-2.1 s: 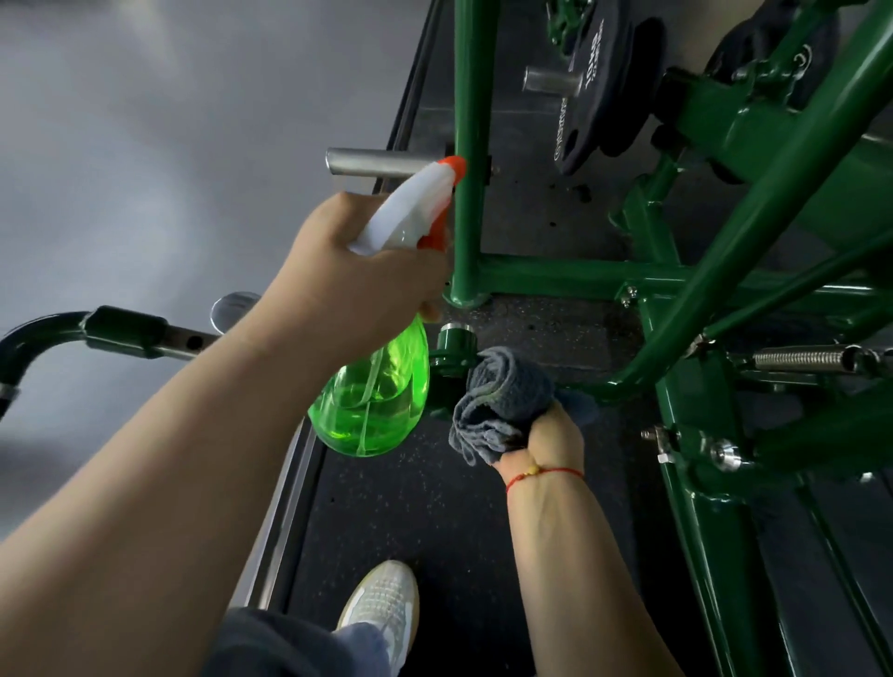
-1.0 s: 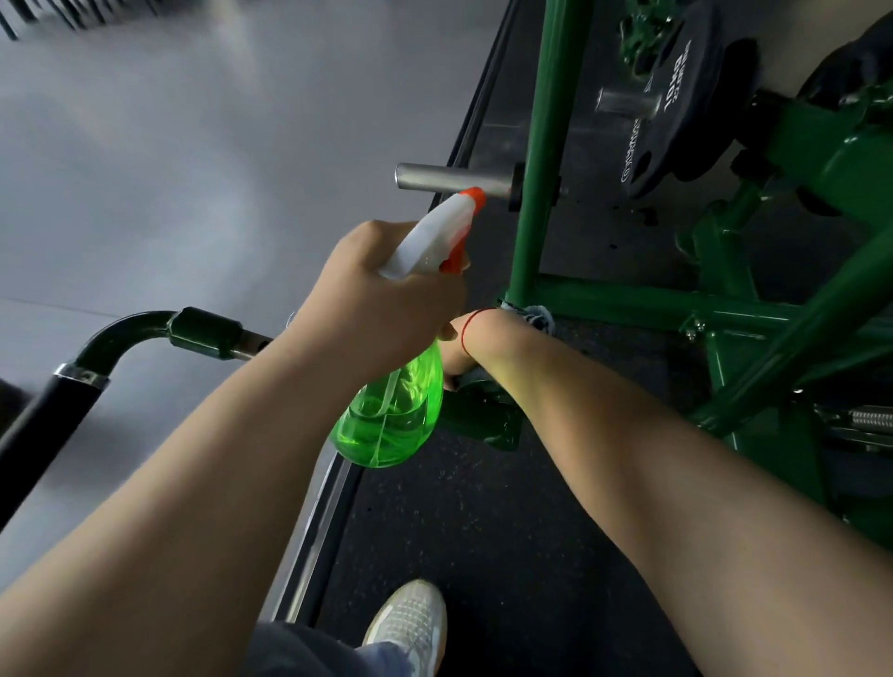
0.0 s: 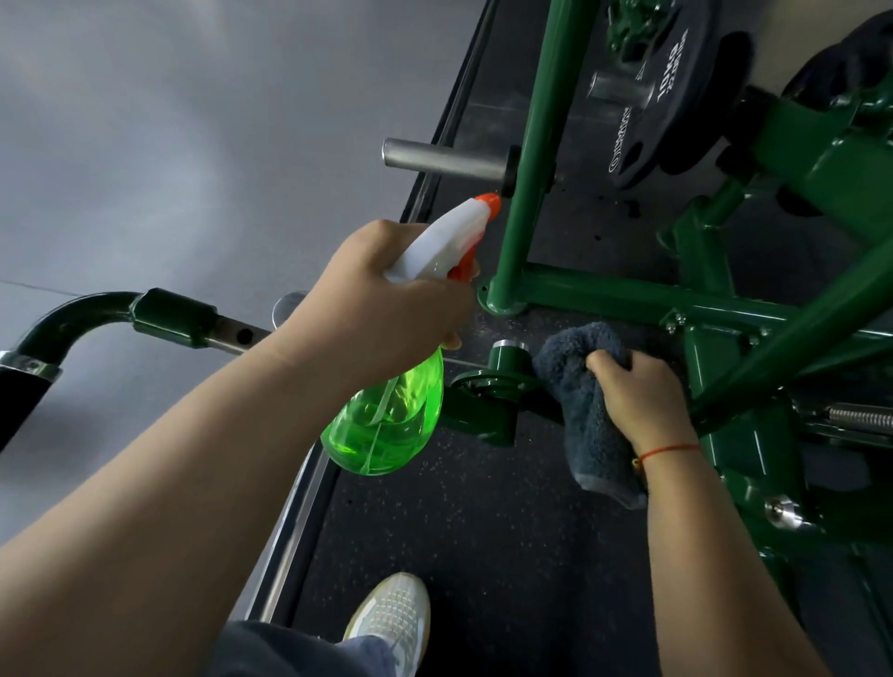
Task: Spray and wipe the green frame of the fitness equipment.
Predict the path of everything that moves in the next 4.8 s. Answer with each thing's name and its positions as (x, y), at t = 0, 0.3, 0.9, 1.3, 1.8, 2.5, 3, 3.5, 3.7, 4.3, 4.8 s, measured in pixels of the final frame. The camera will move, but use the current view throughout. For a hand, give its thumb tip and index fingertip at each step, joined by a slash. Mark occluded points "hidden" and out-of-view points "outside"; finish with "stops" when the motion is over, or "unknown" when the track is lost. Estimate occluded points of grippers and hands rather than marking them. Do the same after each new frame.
green spray bottle: (398, 363) (397, 371) (389, 418) (305, 489) (234, 552) (257, 574) (234, 538) (213, 479) (237, 474) (224, 447) (216, 429)
blue-gray cleaning cloth: (586, 405) (562, 377) (558, 381) (471, 377) (440, 405) (446, 404) (375, 398) (349, 390) (386, 409) (398, 406) (385, 392)
left hand: (459, 293)/(461, 269) (455, 300)/(466, 292) (451, 343)/(476, 326) (377, 399)/(402, 380) (263, 480)/(276, 474) (293, 492)/(272, 509) (256, 468)/(259, 470) (221, 419)/(227, 375) (242, 422)/(248, 357) (242, 405)/(249, 335) (236, 399)/(245, 327)
right hand: (592, 357)/(607, 389) (511, 341)/(518, 354) (548, 321)/(551, 354) (471, 302)/(494, 333) (415, 385)/(455, 341) (424, 373)/(466, 331) (360, 399)/(382, 337) (336, 409)/(345, 352) (411, 427)/(392, 390) (339, 414)/(331, 415) (329, 411)/(322, 408)

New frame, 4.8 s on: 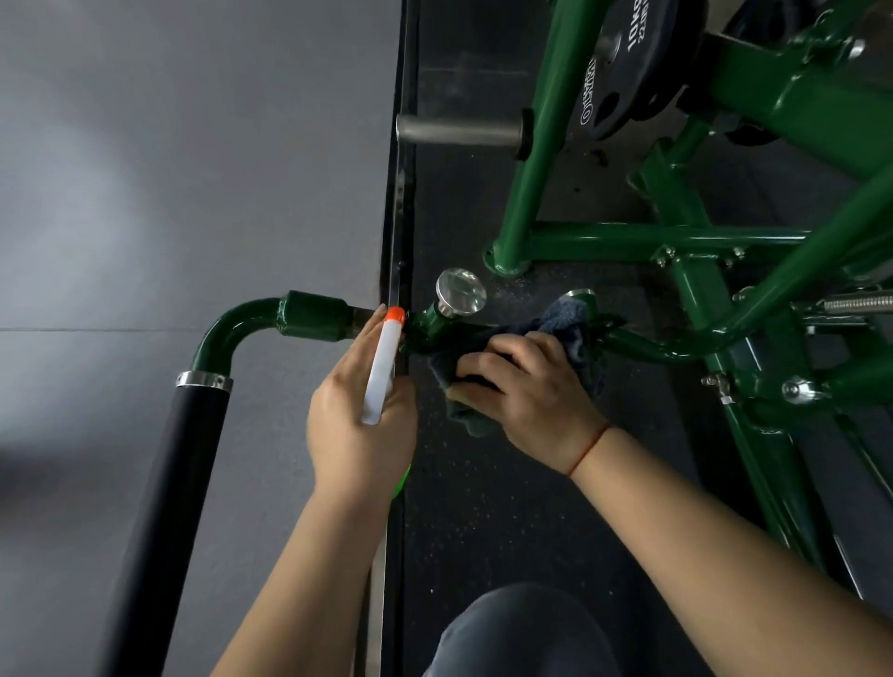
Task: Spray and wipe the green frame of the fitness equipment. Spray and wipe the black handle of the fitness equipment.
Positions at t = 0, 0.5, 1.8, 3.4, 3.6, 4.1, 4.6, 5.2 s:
green spray bottle: (384, 409) (407, 432) (497, 434) (393, 580) (336, 584) (341, 550) (265, 597) (267, 603)
blue-gray cleaning cloth: (516, 349) (493, 371) (577, 425) (440, 433) (443, 462) (411, 399) (267, 339) (284, 314)
left hand: (392, 379)/(386, 313) (409, 376)/(401, 301) (494, 389)/(460, 301) (404, 502)/(403, 462) (334, 507)/(346, 467) (322, 466)/(332, 452) (256, 528)/(255, 508) (248, 532)/(194, 477)
right hand: (471, 375)/(454, 376) (496, 371)/(482, 315) (609, 389)/(590, 380) (480, 382)/(445, 395) (459, 396)/(415, 409) (379, 324)/(391, 310) (241, 346)/(247, 274) (228, 238)/(277, 231)

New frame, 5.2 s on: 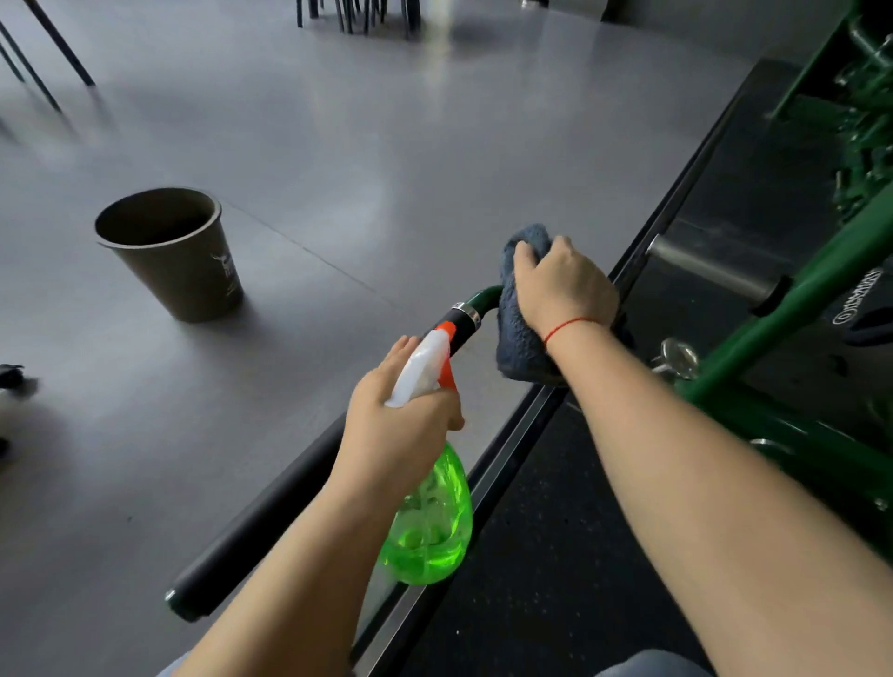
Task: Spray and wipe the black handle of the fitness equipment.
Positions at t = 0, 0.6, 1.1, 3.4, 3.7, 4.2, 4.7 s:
green spray bottle: (426, 470) (430, 465) (431, 465) (433, 465) (426, 471) (306, 574) (302, 639)
blue-gray cleaning cloth: (523, 310) (491, 334) (493, 323) (505, 398) (540, 347) (465, 334) (471, 345)
left hand: (452, 412)/(432, 363) (443, 399)/(457, 363) (442, 398)/(454, 368) (438, 401)/(452, 365) (458, 405)/(458, 381) (377, 477)/(403, 439) (342, 506)/(372, 469)
right hand: (531, 243)/(554, 256) (462, 274)/(463, 258) (445, 262)/(468, 274) (503, 338)/(488, 358) (567, 284)/(558, 300) (443, 309)/(457, 272) (452, 303)/(460, 264)

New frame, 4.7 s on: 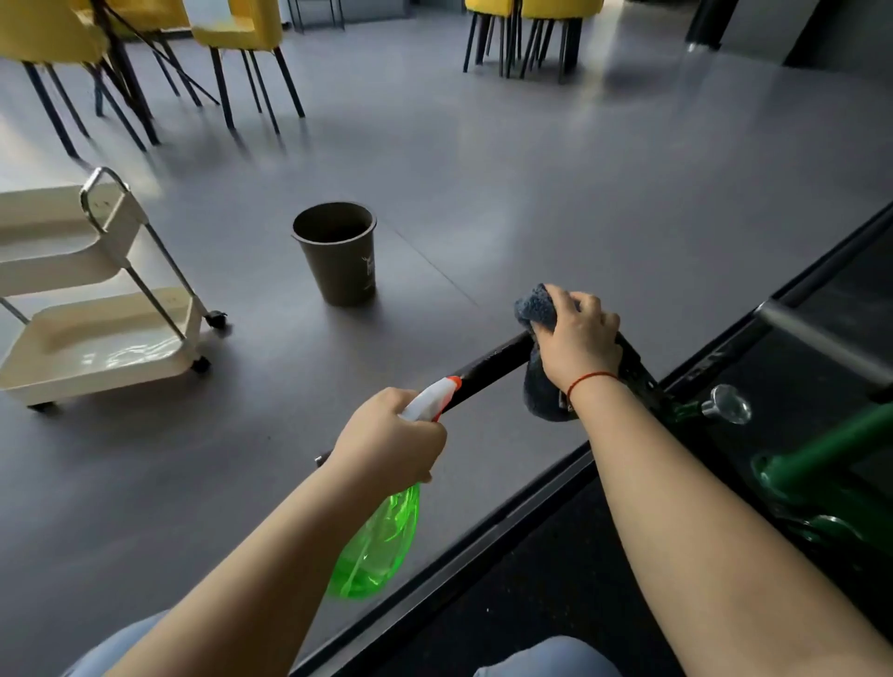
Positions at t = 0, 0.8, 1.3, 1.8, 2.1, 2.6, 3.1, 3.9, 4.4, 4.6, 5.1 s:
green spray bottle: (386, 503) (292, 535) (289, 540) (216, 546) (203, 555) (219, 548) (226, 546) (200, 527) (232, 534) (234, 540) (262, 529)
blue-gray cleaning cloth: (544, 356) (473, 400) (507, 367) (361, 449) (366, 471) (371, 482) (518, 363) (341, 445) (485, 358) (498, 369) (332, 464)
left hand: (427, 431)/(451, 416) (324, 469)/(322, 472) (316, 474)/(330, 470) (251, 508)/(267, 492) (238, 519)/(262, 471) (255, 513)/(267, 475) (257, 512)/(270, 471) (232, 470)/(208, 448) (271, 488)/(267, 460) (260, 507)/(283, 471) (284, 501)/(301, 482)
right hand: (535, 319)/(548, 291) (476, 346)/(489, 313) (493, 332)/(512, 310) (361, 443)/(370, 393) (366, 429)/(396, 389) (353, 438)/(364, 392) (473, 326)/(504, 314) (272, 420)/(304, 427) (448, 299)/(487, 310) (467, 332)/(502, 318) (314, 444)/(342, 413)

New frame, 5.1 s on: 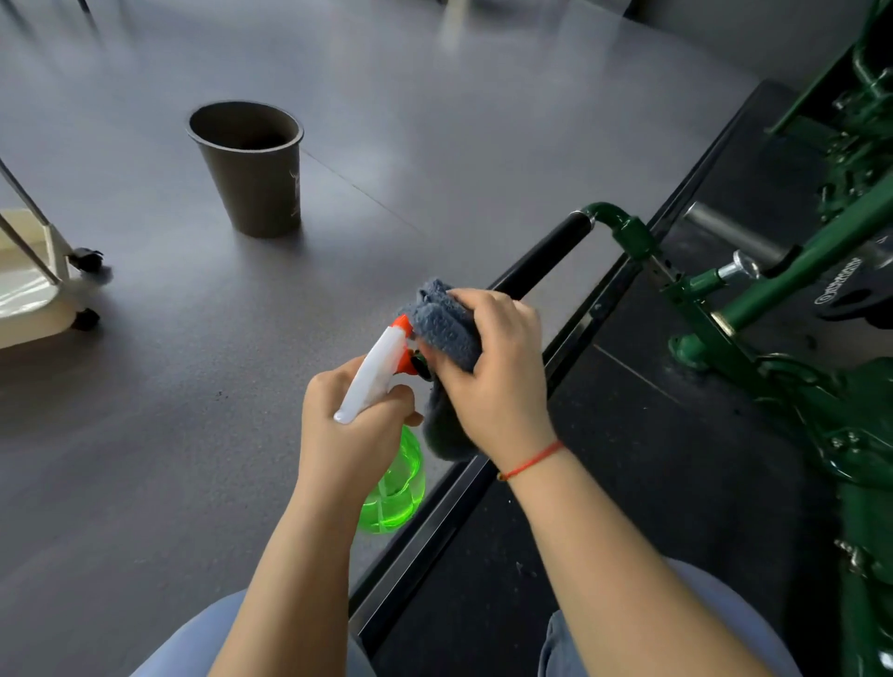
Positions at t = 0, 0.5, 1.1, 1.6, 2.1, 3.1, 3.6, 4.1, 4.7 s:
green spray bottle: (386, 440) (388, 449) (408, 473) (409, 466) (419, 472) (374, 469) (349, 471) (330, 458) (432, 385)
blue-gray cleaning cloth: (449, 356) (567, 311) (547, 290) (489, 378) (566, 285) (478, 392) (457, 396) (495, 375) (507, 432)
left hand: (398, 407)/(425, 378) (403, 411)/(430, 377) (425, 429)/(456, 382) (418, 432)/(442, 380) (433, 438)/(462, 389) (402, 425)/(431, 388) (387, 420)/(417, 374) (379, 397)/(384, 381) (467, 325)/(508, 272)
right hand: (427, 337)/(449, 300) (617, 272)/(599, 285) (577, 242)/(541, 249) (490, 308)/(450, 321) (611, 231)/(564, 251) (521, 322)/(501, 353) (497, 338)/(451, 351) (522, 329)/(555, 304) (510, 401)/(545, 364)

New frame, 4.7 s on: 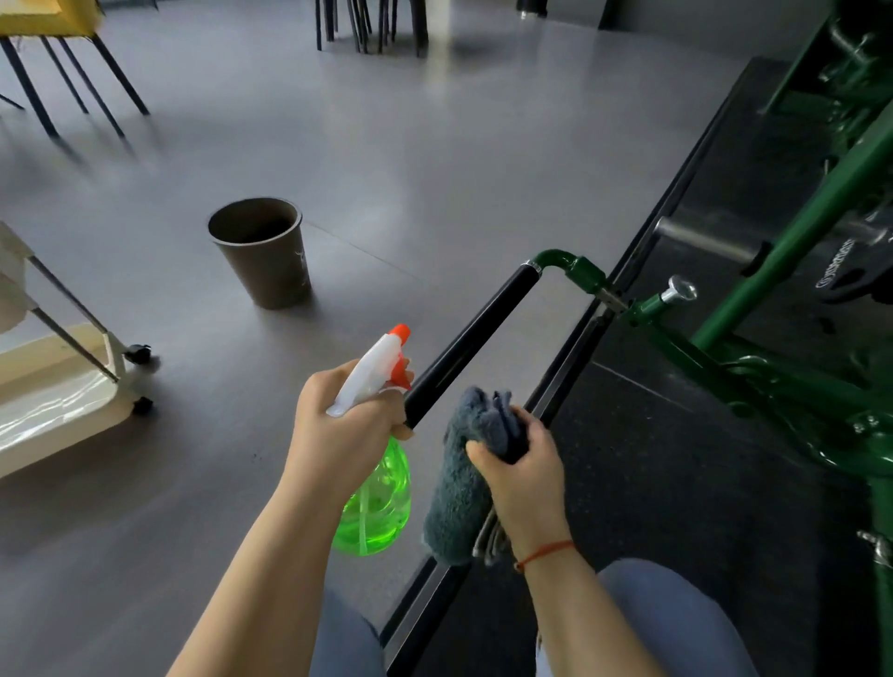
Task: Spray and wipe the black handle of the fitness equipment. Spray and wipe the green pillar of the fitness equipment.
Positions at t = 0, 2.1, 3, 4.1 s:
green spray bottle: (373, 455) hidden outside outside
blue-gray cleaning cloth: (470, 472) hidden outside outside

